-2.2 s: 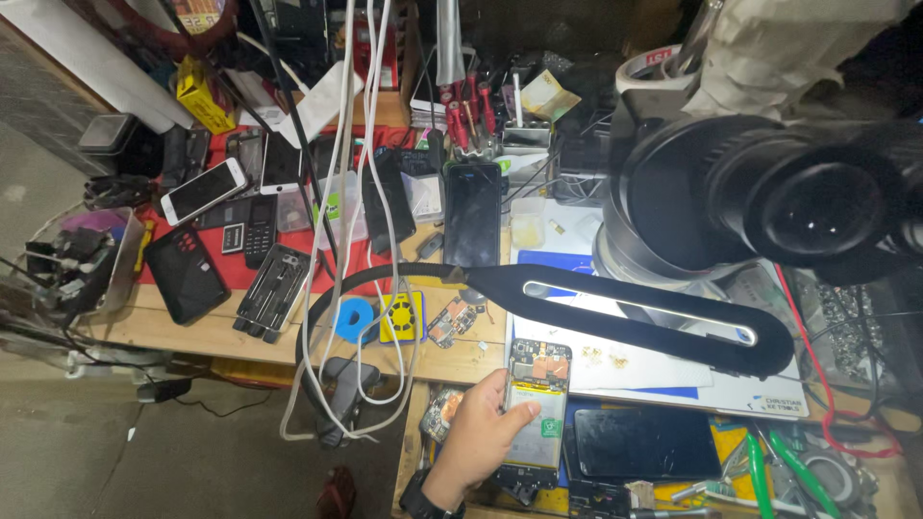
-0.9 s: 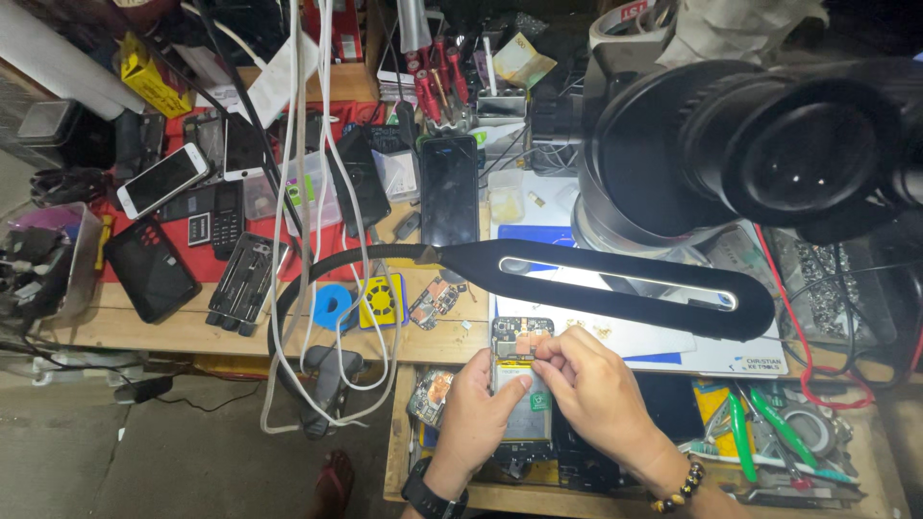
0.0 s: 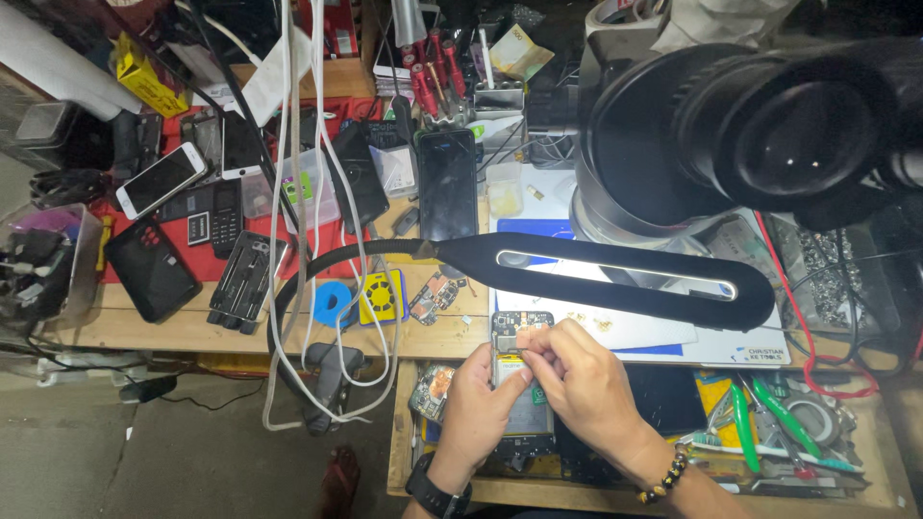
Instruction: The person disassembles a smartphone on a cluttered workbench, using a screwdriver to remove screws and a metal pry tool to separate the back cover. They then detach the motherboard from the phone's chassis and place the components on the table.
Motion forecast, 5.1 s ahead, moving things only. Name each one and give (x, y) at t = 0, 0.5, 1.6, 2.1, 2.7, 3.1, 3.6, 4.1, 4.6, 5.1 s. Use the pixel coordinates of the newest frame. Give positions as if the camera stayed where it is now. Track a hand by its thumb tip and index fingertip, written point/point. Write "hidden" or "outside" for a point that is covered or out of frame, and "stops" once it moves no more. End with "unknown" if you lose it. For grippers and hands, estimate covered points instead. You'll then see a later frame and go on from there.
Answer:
opened smartphone chassis with battery: (524, 385) (524, 389) (543, 392) (543, 389) (547, 391) (550, 396) (556, 399) (561, 401) (556, 399) (550, 400)
phone motherboard with copper foil: (524, 332) (523, 337) (540, 344) (538, 341) (542, 340) (546, 344) (552, 347) (556, 350) (553, 346) (559, 330)
left hand: (529, 371)/(529, 348) (527, 362)/(529, 347) (551, 372)/(543, 362) (549, 368)/(544, 346) (565, 365)/(559, 338) (572, 370)/(562, 342) (574, 370)/(560, 348) (580, 372)/(564, 350) (577, 369)/(561, 349) (569, 376)/(553, 347)
right hand: (526, 358)/(527, 342) (542, 380)/(537, 363) (567, 331)/(567, 330) (582, 339)/(570, 314) (580, 341)/(578, 322) (573, 347)/(574, 326) (573, 348)/(573, 329) (571, 343)/(574, 337) (575, 334)/(582, 333) (588, 333)/(586, 319)

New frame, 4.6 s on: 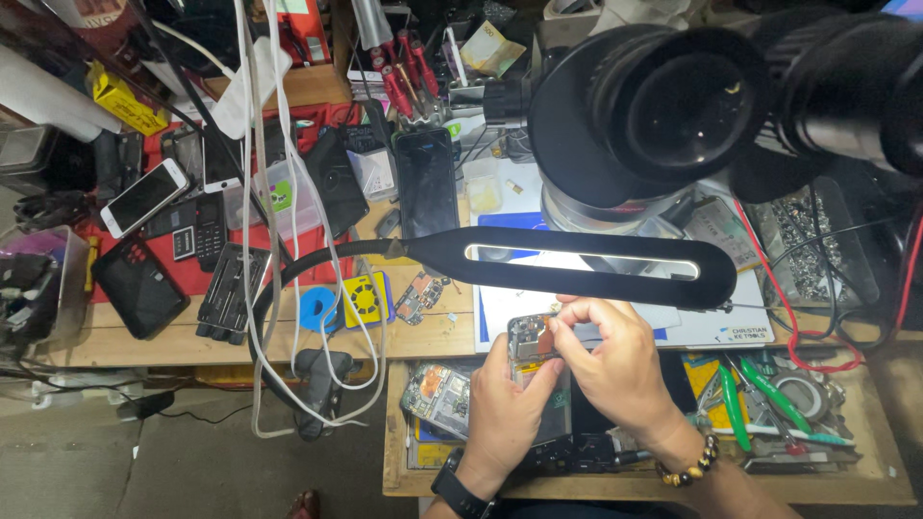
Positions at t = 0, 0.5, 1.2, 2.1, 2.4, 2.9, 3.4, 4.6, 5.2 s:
opened smartphone chassis with battery: (539, 389) (534, 391) (549, 415) (550, 407) (545, 405) (535, 402) (514, 412) (496, 423) (135, 397)
phone motherboard with copper foil: (534, 337) (540, 321) (530, 338) (525, 334) (517, 332) (533, 347) (567, 341) (571, 310) (577, 305)
left hand: (558, 358)/(543, 340) (552, 366)/(536, 338) (541, 360)/(545, 346) (535, 354)/(542, 363) (525, 349)/(537, 351) (548, 367)/(548, 350) (519, 375)/(526, 361) (498, 416)/(466, 350) (109, 402)/(100, 361)
right hand: (555, 324)/(562, 322) (569, 322)/(566, 308) (569, 339)/(564, 312) (569, 390)/(571, 386) (577, 375)/(581, 350) (562, 351)/(555, 337) (588, 333)/(565, 316) (597, 328)/(592, 309) (603, 323)/(598, 304)

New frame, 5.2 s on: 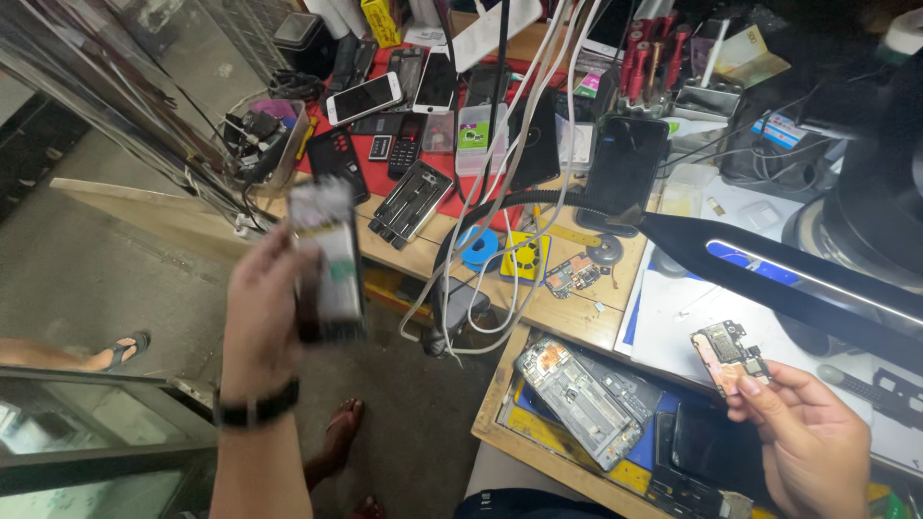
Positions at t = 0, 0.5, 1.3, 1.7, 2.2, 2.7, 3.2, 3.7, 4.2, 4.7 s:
opened smartphone chassis with battery: (327, 261) (383, 168) (464, 460) (374, 367) hidden hidden hidden hidden hidden hidden
phone motherboard with copper foil: (730, 358) (727, 370) (728, 369) (750, 371) (767, 381) (713, 370) (695, 374) stops
left hand: (314, 256)/(313, 221) (369, 158)/(352, 121) (461, 457)/(484, 404) (370, 364)/(361, 344) (416, 272)/(410, 260) (353, 294)/(342, 286) (604, 400)/(597, 360) (691, 368)/(690, 356) (696, 372)/(692, 367) (697, 373)/(692, 366)
right hand: (756, 388)/(755, 366) (753, 401)/(751, 378) (755, 397)/(755, 375) (777, 397)/(782, 386) (794, 410)/(798, 397) (747, 398)/(739, 373) (740, 390)/(723, 362) (741, 385)/(727, 370) (743, 391)/(723, 375) (742, 393)/(725, 376)

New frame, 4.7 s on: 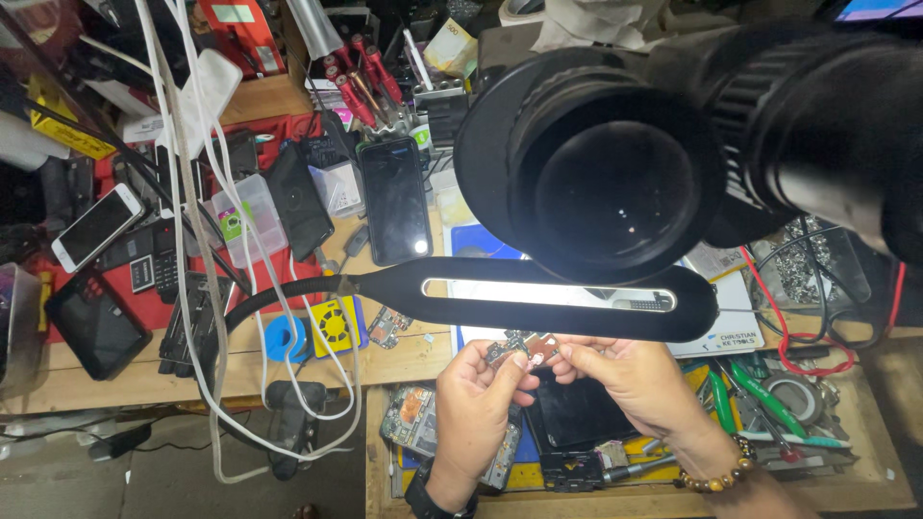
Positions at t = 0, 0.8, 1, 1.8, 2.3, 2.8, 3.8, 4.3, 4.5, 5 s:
phone motherboard with copper foil: (524, 349) (528, 357) (528, 355) (532, 361) (532, 370) stops
left hand: (522, 356)/(520, 349) (528, 369)/(528, 367) (526, 369)/(527, 366) (533, 377)/(531, 363) (538, 386)/(535, 342) (540, 390)/(536, 344) (542, 390)/(540, 345) (539, 389)/(540, 344) stops
right hand: (568, 350)/(553, 340) (571, 359)/(557, 358) (573, 359)/(556, 359) (572, 360)/(554, 358) (570, 367)/(556, 363) (571, 371)/(557, 364) (571, 369)/(560, 369) (574, 371)/(561, 369) (577, 377)/(565, 372) (571, 378)/(562, 379)

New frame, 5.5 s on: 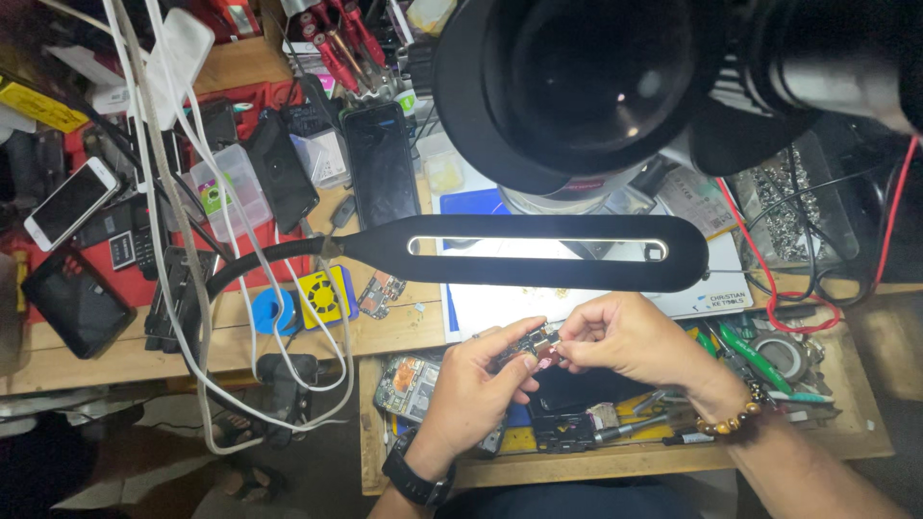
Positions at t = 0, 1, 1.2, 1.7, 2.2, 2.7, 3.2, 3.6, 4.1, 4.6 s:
phone motherboard with copper foil: (531, 346) (527, 340) (526, 342) (527, 339) (518, 332) (510, 330) (508, 328) (507, 320) stops
left hand: (530, 360)/(541, 318) (533, 356)/(534, 312) (533, 358)/(536, 315) (530, 353)/(534, 310) (524, 345)/(518, 301) (520, 343)/(506, 303) (516, 340)/(499, 299) (514, 331)/(495, 293) stops
right hand: (564, 347)/(558, 348) (560, 338)/(550, 339) (555, 344)/(550, 345) (558, 343)/(550, 340) (541, 327)/(535, 327) (537, 317)/(528, 323) (538, 316)/(520, 313) (535, 305)/(519, 298) stops

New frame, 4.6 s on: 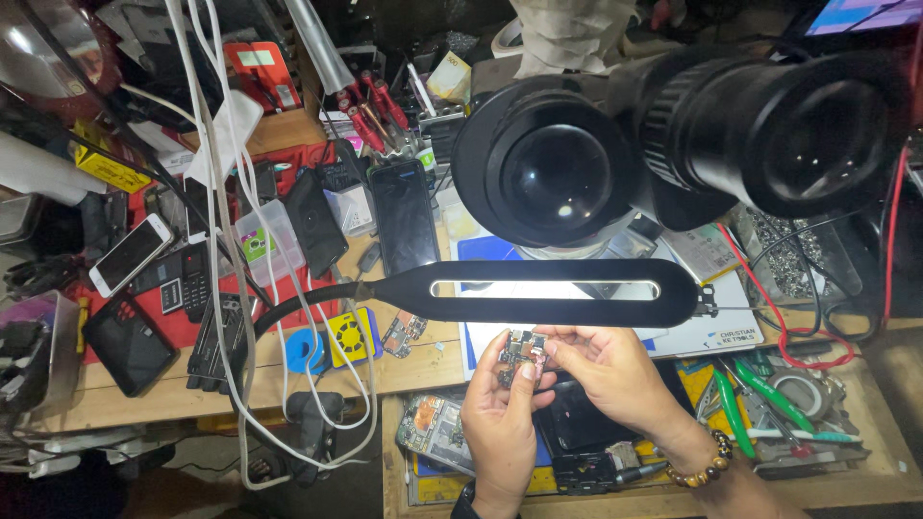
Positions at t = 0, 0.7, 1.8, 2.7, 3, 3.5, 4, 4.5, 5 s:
phone motherboard with copper foil: (522, 353) (527, 355) (404, 332) (394, 330) (401, 327) stops
left hand: (530, 368)/(510, 332) (534, 368)/(515, 332) (421, 350)/(387, 317) (407, 342)/(369, 317) (417, 343)/(371, 320) (440, 452)/(432, 424) (439, 473)/(430, 461) (551, 473)/(545, 448) (576, 450)/(575, 398)
right hand: (550, 346)/(534, 335) (548, 352)/(536, 338) (591, 370)/(580, 341) (610, 391)/(598, 367) (615, 389)/(603, 366) outside outside (651, 442)/(645, 380) (679, 436)/(663, 399)

